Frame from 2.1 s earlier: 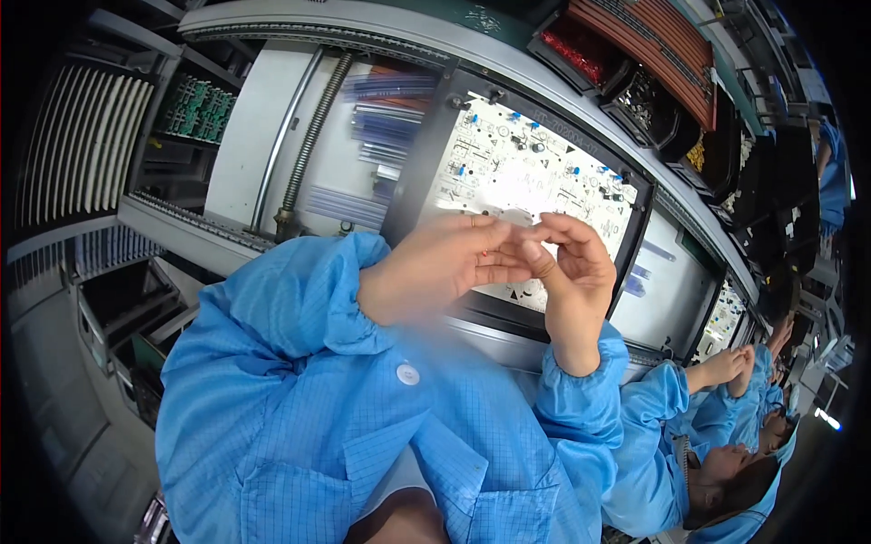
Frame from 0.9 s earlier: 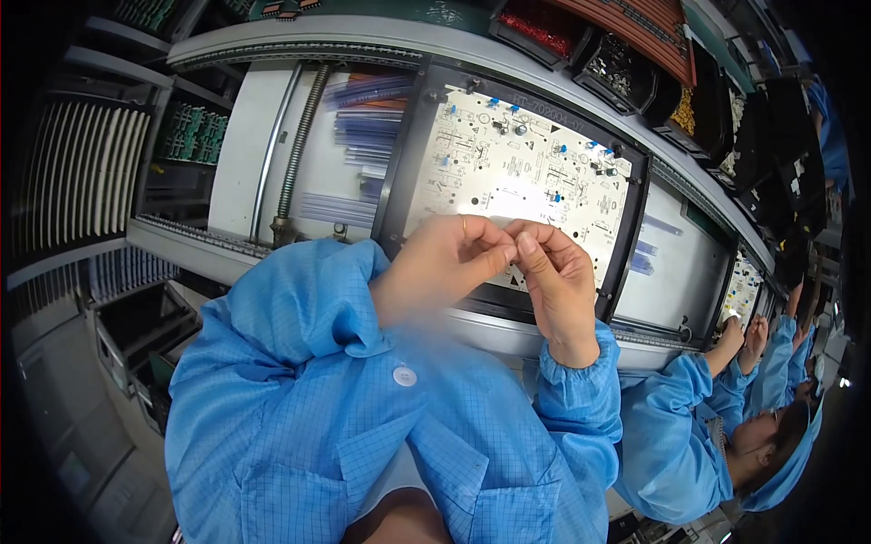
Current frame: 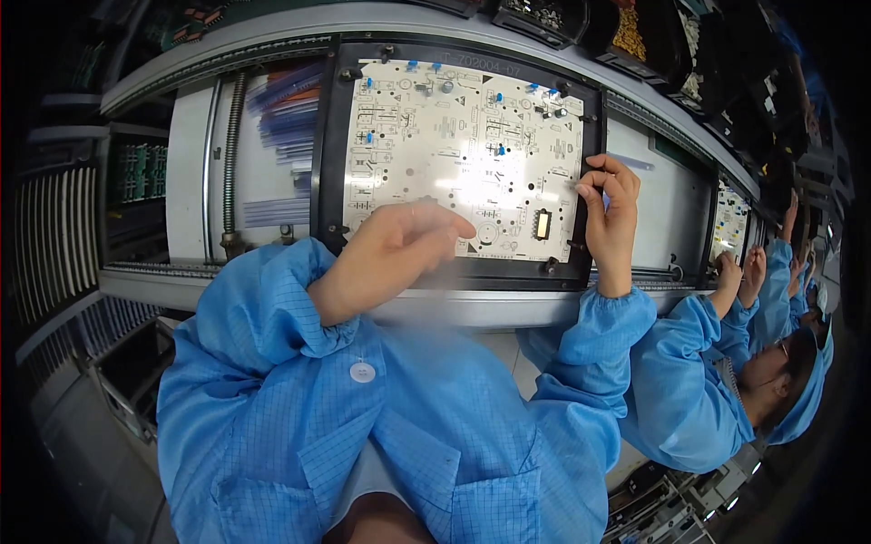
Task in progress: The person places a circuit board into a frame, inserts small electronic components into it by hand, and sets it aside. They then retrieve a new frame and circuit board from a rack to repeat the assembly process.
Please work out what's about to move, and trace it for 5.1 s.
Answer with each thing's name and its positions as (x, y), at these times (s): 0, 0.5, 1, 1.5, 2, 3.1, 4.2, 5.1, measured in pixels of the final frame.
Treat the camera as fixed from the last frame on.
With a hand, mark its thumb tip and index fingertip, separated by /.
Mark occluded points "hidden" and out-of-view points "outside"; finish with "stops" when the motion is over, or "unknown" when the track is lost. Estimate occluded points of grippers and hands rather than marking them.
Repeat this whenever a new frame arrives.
tiny wire-lead component: hidden hidden hidden (443, 244) (441, 245) (431, 225) (484, 171) hidden
left hand: (453, 237)/(469, 238) (440, 232)/(462, 230) (400, 184)/(454, 193) (438, 230)/(437, 251) (433, 243)/(434, 251) (429, 237)/(429, 240) (397, 205)/(416, 204) (229, 298)/(210, 279)
right hand: (581, 186)/(584, 184) (579, 185)/(582, 182) (445, 248)/(433, 232) (447, 244)/(450, 234) (440, 239)/(439, 233) (439, 224)/(436, 225) (497, 173)/(494, 164) (261, 269)/(251, 249)

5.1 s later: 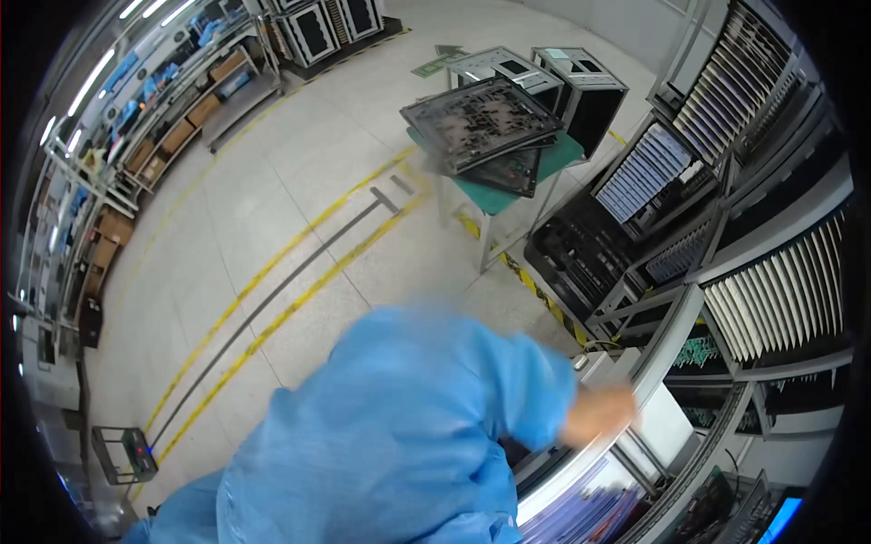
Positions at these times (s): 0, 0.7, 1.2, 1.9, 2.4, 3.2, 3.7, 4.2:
black carrier frame: (482, 120) (468, 121) (516, 143) (619, 277) (611, 491) (668, 482) stops
left hand: (609, 429)/(626, 424) (424, 165)/(425, 169) (506, 223)/(512, 228) (609, 167)/(598, 188) (674, 432)/(653, 419) unknown
right hand: (603, 483)/(611, 473) (531, 308)/(536, 300) (514, 241)/(486, 219) (600, 368)/(626, 355) outside (506, 521)/(505, 535) (487, 516)/(491, 523) outside/(738, 543)

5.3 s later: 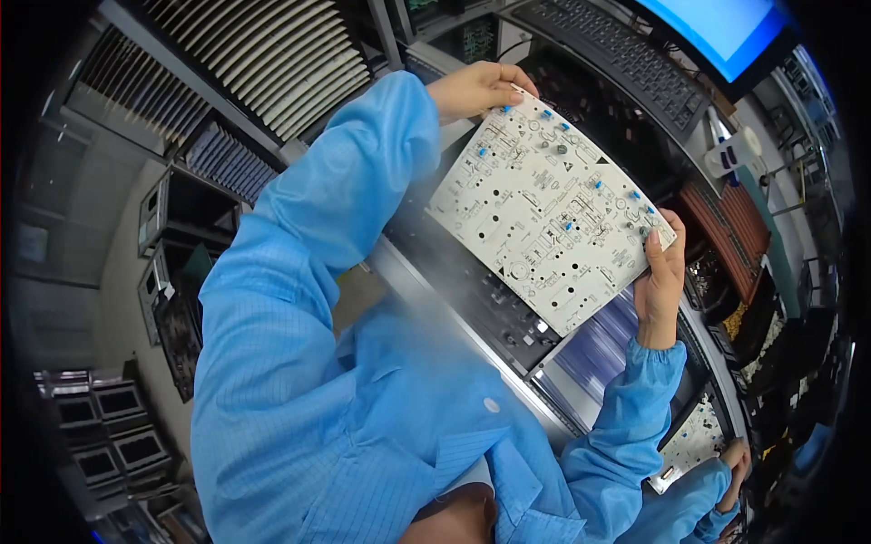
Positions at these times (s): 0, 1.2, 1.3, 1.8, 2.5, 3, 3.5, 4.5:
black carrier frame: (506, 272) (512, 232) (511, 241) (405, 307) (405, 307) (405, 307) (405, 307) (555, 256)
white circuit board: (551, 212) (520, 242) (527, 246) (541, 257) stops
black carrier frame: hidden hidden hidden (192, 468) (213, 461) (198, 456) (198, 481) (199, 294)
left hand: (525, 99)/(536, 99) (482, 139)/(498, 131) (467, 139)/(484, 130) (259, 415)/(256, 409) (247, 481)/(250, 481) (233, 495)/(234, 493) (233, 510)/(225, 513) (181, 277)/(179, 260)
right hand: (655, 230)/(656, 209) (630, 243)/(632, 226) (628, 239)/(630, 223) (657, 289)/(674, 294) (415, 231)/(424, 220) (389, 134)/(392, 134) (653, 218)/(647, 209) (644, 289)/(650, 277)

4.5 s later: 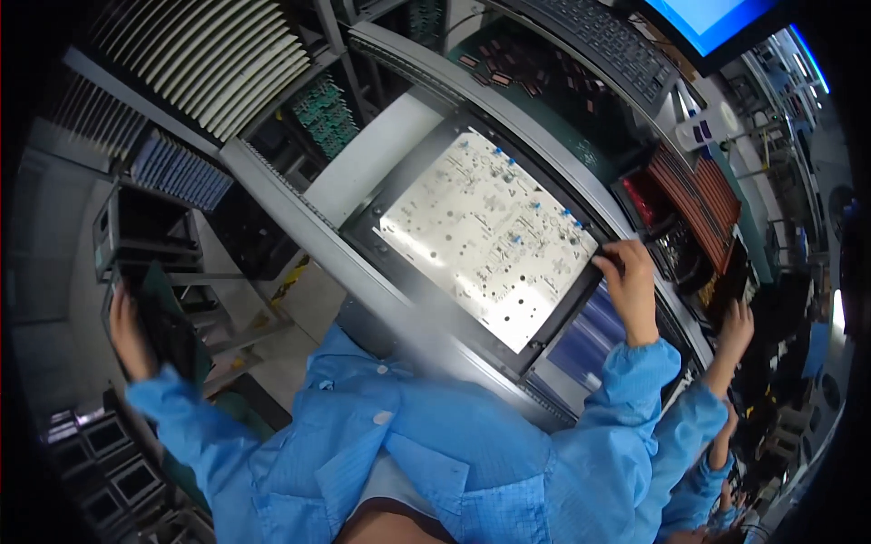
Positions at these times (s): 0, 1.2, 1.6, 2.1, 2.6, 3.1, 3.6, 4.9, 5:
left hand: (143, 315)/(138, 299) (445, 139)/(452, 122) (447, 138)/(457, 133) (365, 228)/(374, 205) (371, 229)/(381, 216) (364, 250)/(380, 231) (409, 207)/(419, 204) (418, 262)/(434, 247) (421, 263)/(437, 249)
right hand: (602, 258)/(607, 244) (609, 278)/(620, 255) (569, 341)/(575, 323) (503, 360)/(515, 346) (519, 356)/(515, 336) (537, 347)/(544, 338) (555, 349)/(563, 337) (613, 233)/(633, 199) (620, 279)/(642, 249)

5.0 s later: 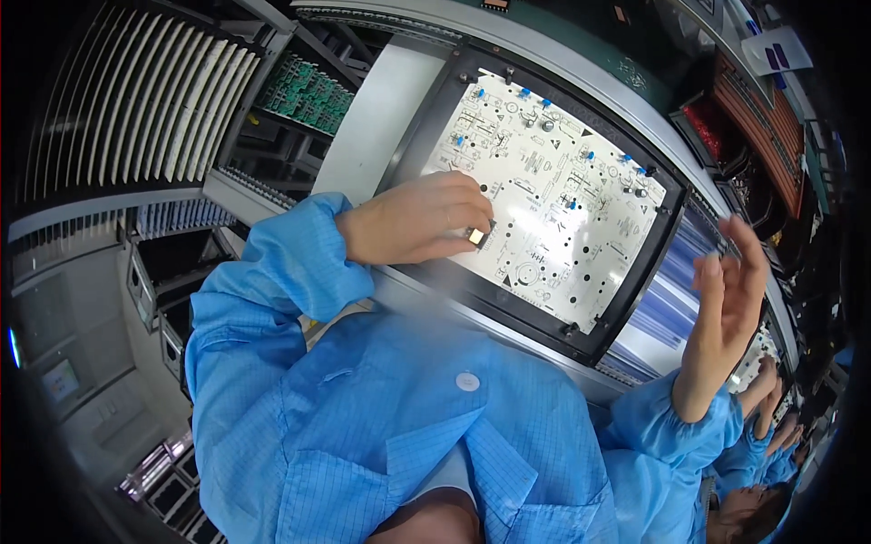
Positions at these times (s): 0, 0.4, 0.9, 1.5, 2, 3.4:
black chip with copper top: hidden hidden (663, 309) (583, 290) (583, 289) (594, 293)
right hand: (711, 258)/(733, 219) (687, 312)/(687, 293) (655, 321)/(668, 293) (585, 308)/(592, 291) (582, 309)/(589, 292) (646, 75)/(641, 69)

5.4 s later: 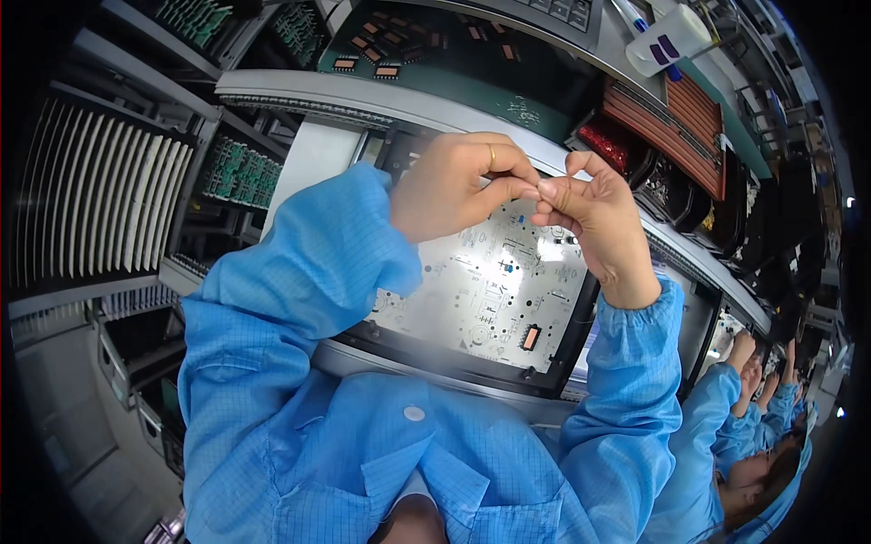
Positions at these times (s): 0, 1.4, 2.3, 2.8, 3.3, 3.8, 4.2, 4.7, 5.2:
tiny wire-lead component: (536, 189) (562, 289) (563, 283) (564, 282) (571, 288) hidden hidden hidden hidden
left hand: (528, 190)/(534, 182) (358, 217)/(372, 186) (335, 229)/(363, 199) (317, 233)/(347, 201) (314, 237)/(346, 208) (320, 238)/(355, 214) (321, 232)/(350, 215) (326, 232)/(354, 213) (386, 233)/(408, 223)
right hand: (542, 182)/(562, 169) (564, 282)/(590, 274) (567, 279)/(595, 267) (568, 277)/(590, 268) (576, 284)/(595, 278) (585, 321)/(569, 286) (564, 137)/(560, 129) (553, 125)/(557, 129) (500, 250)/(499, 235)

